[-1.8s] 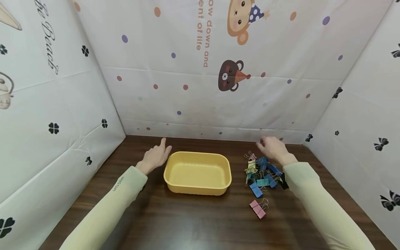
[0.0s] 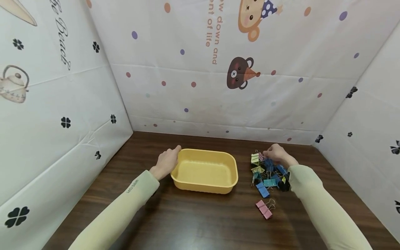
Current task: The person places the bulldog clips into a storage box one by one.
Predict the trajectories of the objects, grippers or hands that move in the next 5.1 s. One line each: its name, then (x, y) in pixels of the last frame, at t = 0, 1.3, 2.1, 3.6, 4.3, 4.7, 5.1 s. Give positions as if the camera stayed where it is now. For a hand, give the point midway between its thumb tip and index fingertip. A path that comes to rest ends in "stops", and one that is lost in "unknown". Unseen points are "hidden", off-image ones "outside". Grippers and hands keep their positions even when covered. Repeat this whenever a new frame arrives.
yellow bulldog clip: (255, 158) (240, 147) (219, 147) (198, 167) stops
right hand: (267, 157) (252, 144) (229, 143) (205, 161) (239, 149) (258, 157) (272, 158)

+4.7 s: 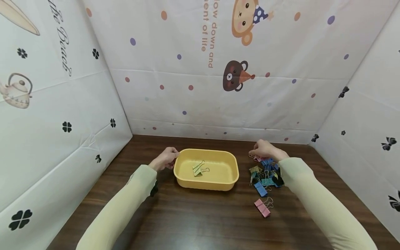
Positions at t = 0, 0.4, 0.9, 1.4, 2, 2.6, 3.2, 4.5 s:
blue bulldog clip: (279, 169) (279, 169) (279, 169) (279, 169) (279, 169) (278, 165) (278, 161) (258, 151)
right hand: (255, 157) (269, 157) (290, 162) (286, 166) (279, 165) (287, 160) (287, 157) (266, 146)

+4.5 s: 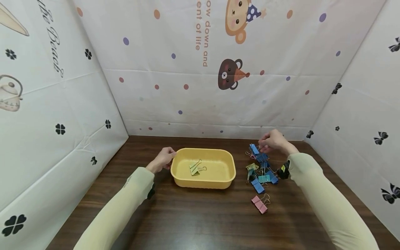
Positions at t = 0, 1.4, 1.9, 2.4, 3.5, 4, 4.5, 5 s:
blue bulldog clip: (254, 149) (217, 158) (211, 164) (209, 170) (213, 170) stops
right hand: (261, 144) (224, 152) (217, 158) (214, 163) (250, 171) (264, 193) (265, 200) (264, 202)

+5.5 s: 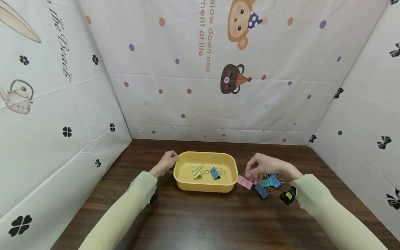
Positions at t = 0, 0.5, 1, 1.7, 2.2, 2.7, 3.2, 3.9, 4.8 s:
large pink bulldog clip: (245, 182) (240, 164) (238, 161) (229, 161) (218, 168) (211, 176) (209, 180) stops
right hand: (249, 178) (247, 161) (243, 155) (233, 155) (219, 162) (212, 169) (218, 162) (254, 150) (257, 154)

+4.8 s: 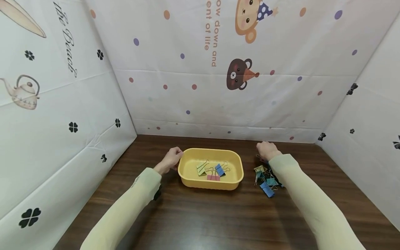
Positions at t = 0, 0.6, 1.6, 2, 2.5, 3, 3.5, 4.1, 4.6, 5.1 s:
pink bulldog clip: (257, 155) (253, 155) (248, 150) (241, 151) (229, 155) (218, 159) (214, 166) (212, 170) stops
right hand: (263, 152) (258, 151) (253, 144) (246, 144) (231, 148) (218, 154) (215, 160) (225, 151) (254, 140) (278, 150)

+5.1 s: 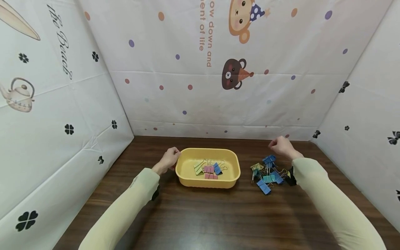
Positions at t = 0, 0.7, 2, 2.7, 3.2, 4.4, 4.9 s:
blue bulldog clip: (269, 160) (269, 160) (268, 160) (267, 160) (266, 159) (252, 149) (241, 147)
right hand: (273, 148) (280, 159) (276, 156) (277, 154) (276, 152) (261, 141) (249, 138)

